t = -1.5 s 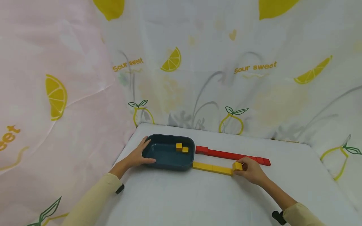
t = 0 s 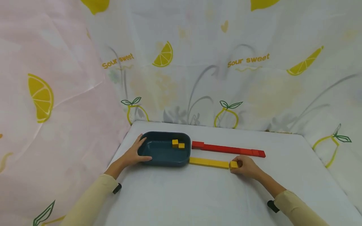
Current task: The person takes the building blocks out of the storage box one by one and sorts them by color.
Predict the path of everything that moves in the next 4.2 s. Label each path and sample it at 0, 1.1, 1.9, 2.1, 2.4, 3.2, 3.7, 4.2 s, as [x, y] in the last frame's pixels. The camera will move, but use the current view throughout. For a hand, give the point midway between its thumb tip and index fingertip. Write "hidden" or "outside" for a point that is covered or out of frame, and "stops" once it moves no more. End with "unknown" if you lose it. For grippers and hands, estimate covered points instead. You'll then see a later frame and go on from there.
right hand: [228, 168] [227, 167] [227, 167] [227, 167] [227, 167] [233, 163] [216, 154] [189, 149]

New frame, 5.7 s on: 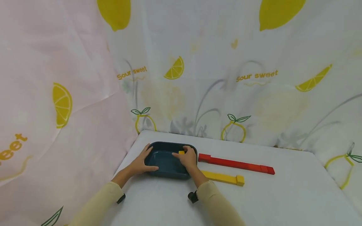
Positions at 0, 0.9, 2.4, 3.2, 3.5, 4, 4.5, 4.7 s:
yellow cube block: [182, 153] [176, 156] [169, 160] [169, 162] [170, 161] [170, 155] [179, 154] [187, 158]
right hand: [175, 150] [169, 155] [163, 163] [164, 165] [162, 163] [163, 156] [172, 156] [180, 161]

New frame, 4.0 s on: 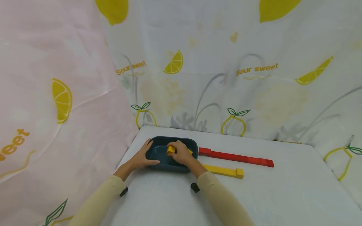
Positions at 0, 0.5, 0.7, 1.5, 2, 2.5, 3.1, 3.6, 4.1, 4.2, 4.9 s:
yellow cube block: [171, 150] [179, 148] [187, 152] [229, 163] [248, 165] [253, 168] [252, 170] [249, 174] stops
right hand: [164, 151] [172, 150] [180, 156] [223, 167] [242, 167] [247, 170] [246, 173] [242, 177] stops

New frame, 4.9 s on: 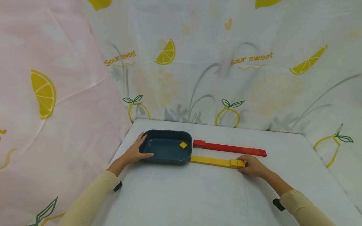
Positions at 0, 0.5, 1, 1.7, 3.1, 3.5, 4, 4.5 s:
small yellow block: [183, 145] [183, 145] [183, 145] [183, 145] hidden hidden hidden [174, 150]
right hand: [234, 167] [234, 166] [234, 166] [231, 151] [171, 143] [170, 146] [171, 149] [170, 152]

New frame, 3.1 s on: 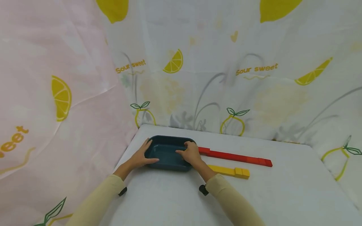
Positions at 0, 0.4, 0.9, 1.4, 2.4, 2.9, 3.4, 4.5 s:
right hand: [176, 148] [176, 152] [176, 154] [175, 158] [171, 161] [170, 157] [167, 155] [168, 153]

